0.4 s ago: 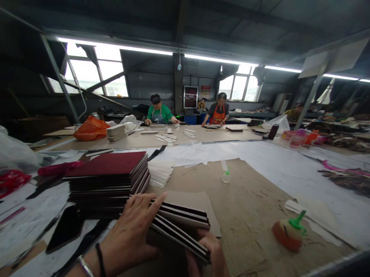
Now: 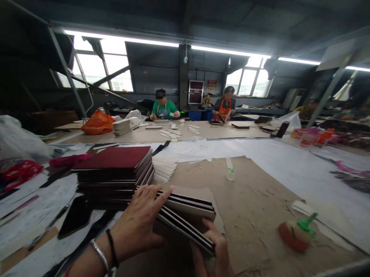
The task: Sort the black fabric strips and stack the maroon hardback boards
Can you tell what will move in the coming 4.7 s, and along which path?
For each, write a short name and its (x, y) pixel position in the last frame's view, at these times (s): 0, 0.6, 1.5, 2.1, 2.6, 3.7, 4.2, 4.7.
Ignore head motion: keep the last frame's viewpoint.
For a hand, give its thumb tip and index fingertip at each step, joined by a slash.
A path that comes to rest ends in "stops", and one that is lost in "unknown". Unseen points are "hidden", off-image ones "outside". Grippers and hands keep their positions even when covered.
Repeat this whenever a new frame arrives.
bunch of maroon hardback boards: (180, 233) (182, 229) (179, 236) (178, 243) (181, 247) (178, 237) (177, 244) (173, 246)
left hand: (162, 240)/(174, 189) (165, 229)/(177, 185) (161, 235)/(177, 193) (157, 236)/(174, 208) (154, 236)/(172, 213) (152, 240)/(169, 214) (150, 243)/(168, 211) (151, 254)/(167, 220)

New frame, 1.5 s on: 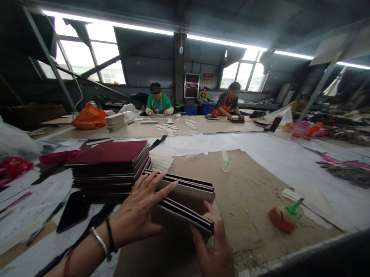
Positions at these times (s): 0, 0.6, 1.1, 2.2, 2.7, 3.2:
bunch of maroon hardback boards: (178, 222) (178, 228) (180, 231) (178, 223) (176, 229) (173, 231)
left hand: (160, 222)/(175, 183) (157, 224)/(173, 197) (154, 223)/(171, 202) (152, 227)/(168, 202) (150, 230)/(167, 200) (152, 239)/(167, 208)
right hand: (198, 225)/(200, 219) (210, 235)/(200, 220) (207, 236)/(198, 226) (209, 204)/(196, 211) (212, 232)/(195, 223) (201, 230)/(193, 223)

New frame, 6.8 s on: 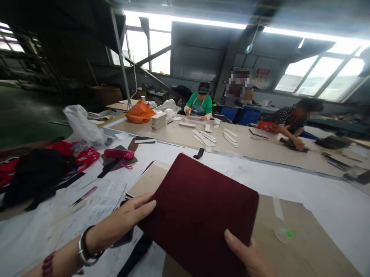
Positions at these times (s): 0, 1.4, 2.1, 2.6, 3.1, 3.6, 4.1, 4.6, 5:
bunch of maroon hardback boards: (199, 215) (160, 188) (161, 191) (162, 192) (164, 192) (159, 199) stops
maroon board with white-striped beige backing: (199, 214) (162, 185) (162, 187) (161, 188) (163, 187) (163, 186) (149, 172) (136, 158) (179, 177)
left hand: (157, 202)/(168, 196) (139, 184)/(133, 188) (139, 205)/(140, 180) (158, 219)/(163, 192) (160, 215)/(165, 194) (161, 208)/(164, 194) unknown
right hand: (229, 230)/(218, 221) (178, 187)/(190, 192) (183, 190)/(190, 198) (187, 193)/(189, 204) (182, 220)/(189, 206) (181, 221)/(188, 206) (181, 220)/(187, 204) (176, 203)/(174, 203) (185, 182)/(186, 179)

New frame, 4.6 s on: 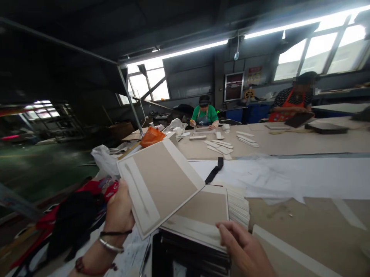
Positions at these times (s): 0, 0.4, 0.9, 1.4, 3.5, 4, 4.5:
maroon board with white-striped beige backing: (160, 183) (210, 195) (202, 205) (195, 213) (188, 203) stops
long black fabric strip: (214, 171) (214, 171) (214, 171) (214, 171) (205, 180) (198, 180) (164, 235)
left hand: (131, 185)/(141, 184) (156, 214)/(167, 221) (173, 245)/(174, 224) (160, 248)/(163, 237) unknown
right hand: (220, 228)/(215, 229) (221, 200)/(220, 197) (211, 203)/(211, 203) (209, 206)/(220, 217) (204, 183)/(209, 182) (197, 174)/(198, 173) (190, 173)/(192, 172)

